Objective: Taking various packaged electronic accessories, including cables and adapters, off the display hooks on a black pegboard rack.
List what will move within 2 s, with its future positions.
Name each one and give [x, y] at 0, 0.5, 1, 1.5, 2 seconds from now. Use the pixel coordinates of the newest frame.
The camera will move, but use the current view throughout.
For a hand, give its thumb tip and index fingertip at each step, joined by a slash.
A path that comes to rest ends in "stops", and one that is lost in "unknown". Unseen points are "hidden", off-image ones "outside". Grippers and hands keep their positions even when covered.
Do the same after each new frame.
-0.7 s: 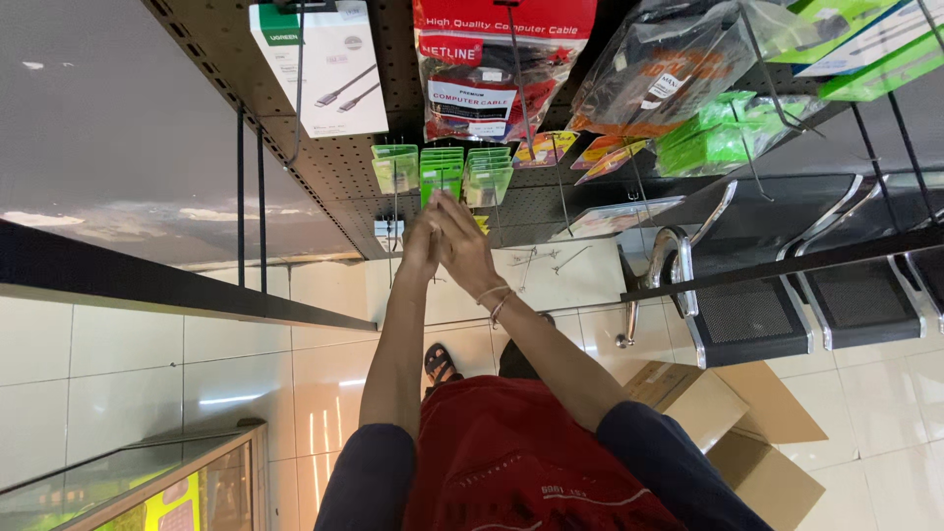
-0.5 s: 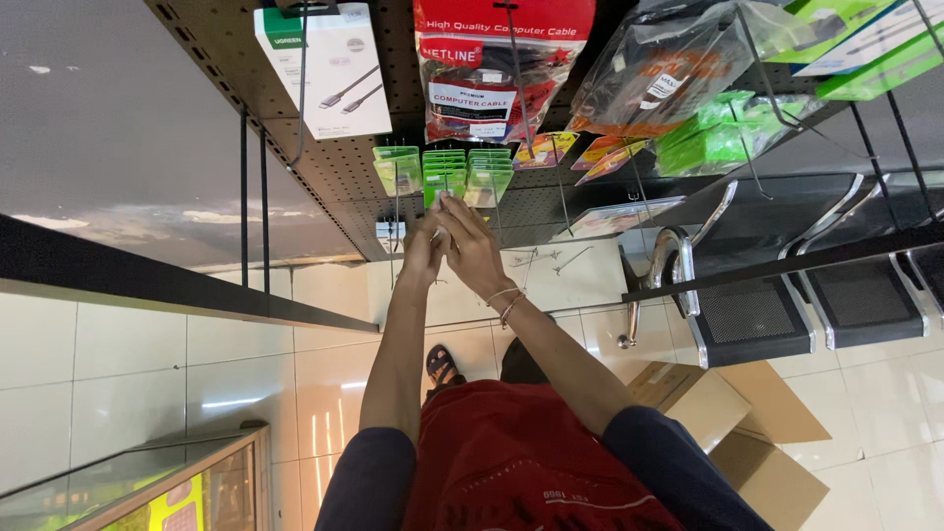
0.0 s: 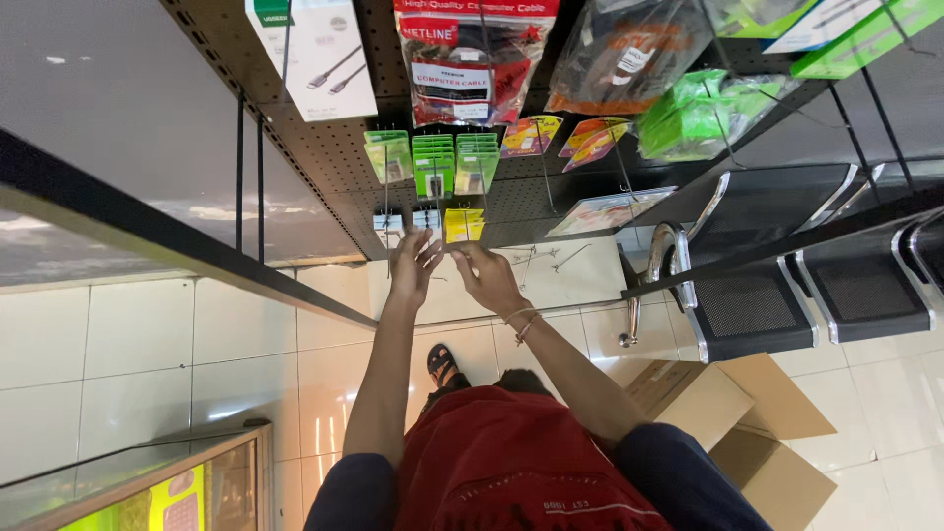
left hand: [418, 229]/[423, 232] [509, 376]/[510, 376] outside outside outside
right hand: [454, 255]/[453, 253] [568, 397]/[568, 388] outside outside outside

